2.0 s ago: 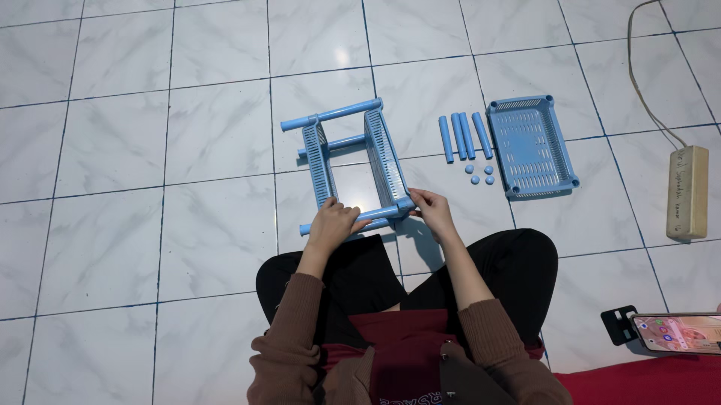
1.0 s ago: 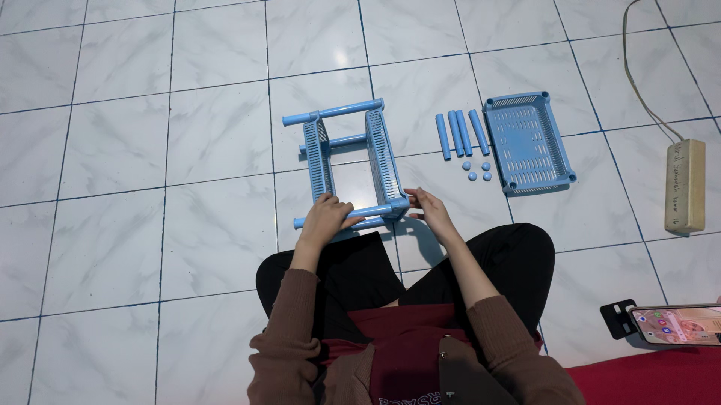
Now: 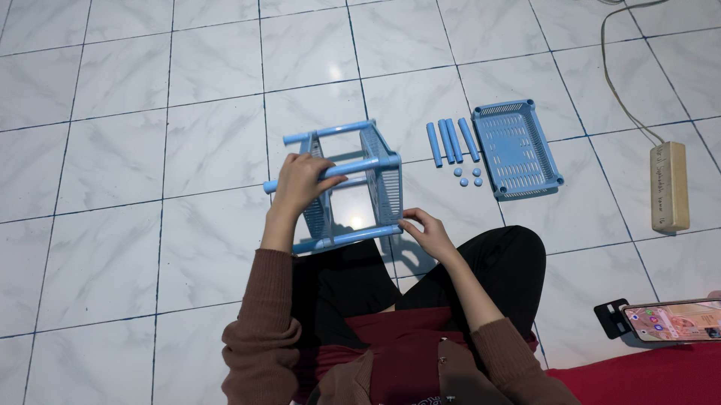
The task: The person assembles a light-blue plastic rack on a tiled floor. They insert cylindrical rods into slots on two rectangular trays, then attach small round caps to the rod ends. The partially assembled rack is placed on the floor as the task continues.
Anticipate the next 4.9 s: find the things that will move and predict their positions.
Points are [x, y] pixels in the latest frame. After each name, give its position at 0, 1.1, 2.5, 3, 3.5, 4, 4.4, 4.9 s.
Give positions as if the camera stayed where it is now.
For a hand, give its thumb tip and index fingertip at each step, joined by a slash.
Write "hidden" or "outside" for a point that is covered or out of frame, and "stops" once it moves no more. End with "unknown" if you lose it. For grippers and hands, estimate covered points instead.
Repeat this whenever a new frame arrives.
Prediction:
light-blue tray with legs and rods: [317, 202] [322, 181] [318, 172] [319, 170] [319, 168] [322, 187] [325, 185] [326, 179]
light-blue slotted tray: [382, 180] [398, 182] [399, 163] [398, 165] stops
light-blue rod: [340, 129] [359, 187] [356, 172] [357, 174] [360, 172] [357, 178] [359, 175] [361, 174]
left hand: [346, 181]/[333, 172] [377, 228]/[364, 210] [371, 205]/[346, 207] [371, 209]/[345, 209] [371, 219]/[353, 186] [346, 269]/[353, 242] [349, 255]/[357, 227] [345, 254]/[353, 225]
right hand: [400, 224]/[401, 217] [419, 200]/[413, 193] [424, 178]/[417, 176] [417, 183]/[412, 177] [435, 198]/[422, 197] [417, 234]/[420, 218] [405, 242]/[416, 212] [411, 246]/[411, 214]

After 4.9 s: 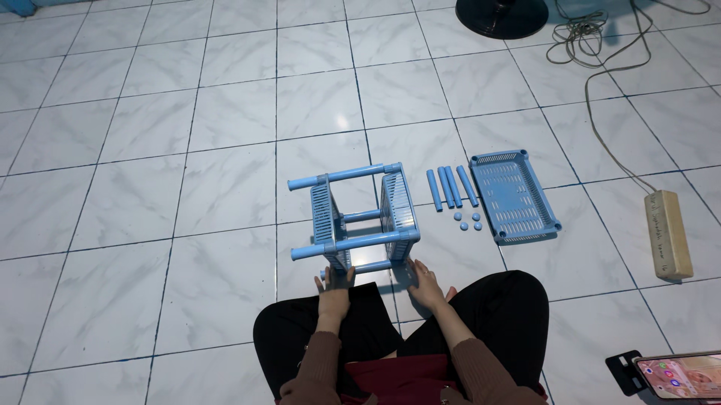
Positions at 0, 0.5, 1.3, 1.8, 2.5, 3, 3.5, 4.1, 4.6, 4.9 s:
light-blue rod: [362, 216] [362, 224] [368, 254] [373, 275] [377, 271] stops
left hand: [344, 295]/[352, 266] [348, 287]/[349, 269] [345, 269]/[346, 256] [351, 262]/[348, 250] [377, 264]/[361, 259] [377, 262]/[357, 260] [372, 273]/[353, 270] [372, 268]/[353, 267] [372, 266]/[353, 265] [372, 269]/[355, 244]
right hand: [409, 289]/[410, 257] [405, 278]/[410, 260] [414, 255]/[410, 245] [420, 248]/[410, 244] [412, 249]/[411, 246] [412, 242]/[411, 243] [440, 226]/[434, 229] [421, 241]/[419, 241] [417, 244]/[412, 243] [418, 246]/[411, 244]

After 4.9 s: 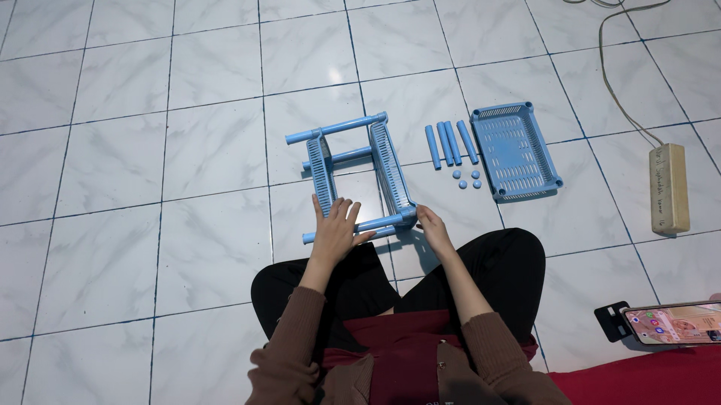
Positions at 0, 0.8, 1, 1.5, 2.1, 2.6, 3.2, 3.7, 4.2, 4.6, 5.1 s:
light-blue tray with legs and rods: [322, 175] [324, 185] [324, 183] [322, 178] [320, 177] [312, 175] [291, 176] [256, 180] [234, 184] [240, 184] [269, 209]
light-blue rod: [382, 233] [376, 235] [376, 234] [373, 232] [372, 220] [370, 209] [375, 203] stops
left hand: [372, 231]/[354, 206] [341, 259]/[351, 245] [345, 260]/[355, 242] [353, 259]/[353, 234] [337, 232]/[340, 215] [331, 218]/[326, 199] [301, 199]/[300, 174] [256, 205]/[255, 179] [233, 201]/[221, 175] [200, 215]/[183, 204] [223, 234]/[219, 225]
right hand: [419, 207]/[412, 205] [408, 238]/[415, 217] [408, 235]/[412, 220] [412, 231]/[409, 219] [411, 205]/[408, 208] [413, 186]/[406, 194] [420, 173]/[410, 185] [425, 174]/[414, 190] [424, 174]/[411, 189] [429, 175]/[417, 190] [429, 177]/[418, 192]

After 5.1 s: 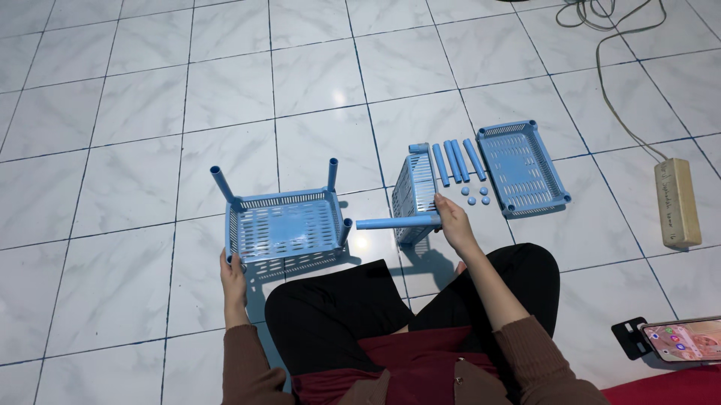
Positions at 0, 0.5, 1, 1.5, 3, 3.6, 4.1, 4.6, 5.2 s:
light-blue rod: [392, 223] [386, 227] [385, 222] [388, 221] [376, 226] [381, 221] [377, 224] stops
left hand: [236, 253]/[232, 245] [239, 256]/[223, 257] [388, 254]/[391, 240] [396, 233]/[402, 211] [394, 233]/[387, 230] [401, 224]/[402, 216] [400, 225]/[394, 223] [394, 231]/[387, 225] [394, 221]/[392, 215]
right hand: [439, 196]/[428, 211] [432, 196]/[419, 210] [434, 196]/[417, 204] [436, 197]/[420, 205] [426, 200]/[412, 204] [429, 194]/[416, 203] [424, 195]/[412, 208] [419, 195]/[408, 209] [421, 194]/[409, 203]

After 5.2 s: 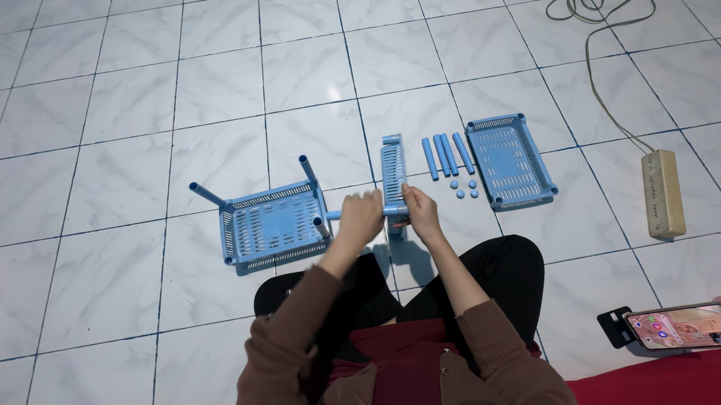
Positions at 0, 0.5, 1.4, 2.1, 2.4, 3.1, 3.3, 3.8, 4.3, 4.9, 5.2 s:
light-blue slotted tray: [394, 180] [395, 177] [390, 182] [392, 193] [394, 209] [421, 225] [421, 225] [422, 223] [427, 204] [419, 195] [433, 198]
light-blue rod: [359, 213] [362, 211] [359, 220] [361, 219] [364, 229] [373, 231] [369, 229] [374, 233] [392, 232] [402, 261] [401, 235]
left hand: [379, 212]/[378, 206] [383, 211]/[380, 207] [384, 226]/[379, 224] [383, 217]/[380, 204] [391, 221]/[378, 217] [401, 215]/[384, 221] [403, 217]/[385, 219] [402, 217]/[386, 220] [413, 235]/[401, 239] [418, 265]/[398, 253] [421, 238]/[413, 240]
right hand: [406, 186]/[395, 195] [408, 184]/[399, 197] [404, 188]/[394, 201] [410, 188]/[397, 197] [400, 200]/[399, 197] [408, 196]/[407, 198] [409, 197]/[407, 199] [416, 197]/[413, 200] [413, 206]/[432, 218] [439, 205]/[430, 217] [440, 197]/[433, 206]

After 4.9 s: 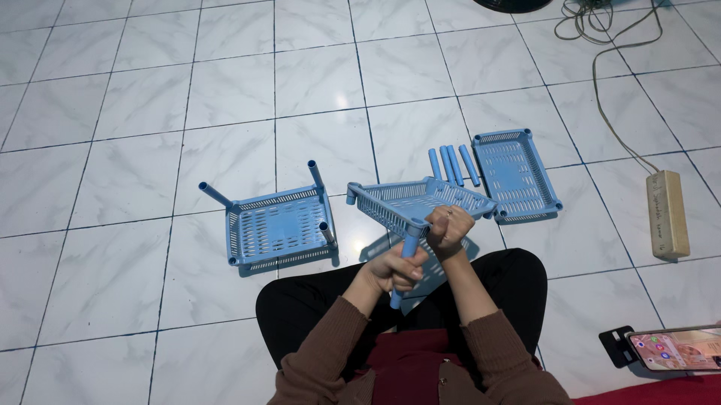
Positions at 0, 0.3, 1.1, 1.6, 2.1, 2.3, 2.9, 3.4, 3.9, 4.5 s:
light-blue slotted tray: [421, 202] [436, 206] [454, 177] [437, 187] [416, 219] [420, 217] [420, 193] [442, 201] [521, 146] [505, 159]
light-blue rod: [403, 268] [402, 242] [376, 261] [367, 248] [360, 257] [359, 246] [382, 249] [399, 255] [367, 301] [372, 288]
left hand: [419, 272]/[400, 260] [422, 245]/[414, 247] [401, 251]/[386, 253] [378, 222]/[373, 238] [348, 213]/[365, 219] [367, 222]/[371, 223] [403, 240]/[387, 237] [421, 254]/[415, 239] [370, 287]/[368, 287] [385, 285]/[380, 289]
right hand: [441, 213]/[432, 225] [442, 205]/[435, 214] [532, 180]/[506, 185] [510, 191]/[480, 203] [458, 247]/[453, 252] [469, 238]/[460, 245] [458, 261]/[459, 251] [466, 263]/[461, 255] [527, 189]/[530, 187] [513, 198]/[515, 198]

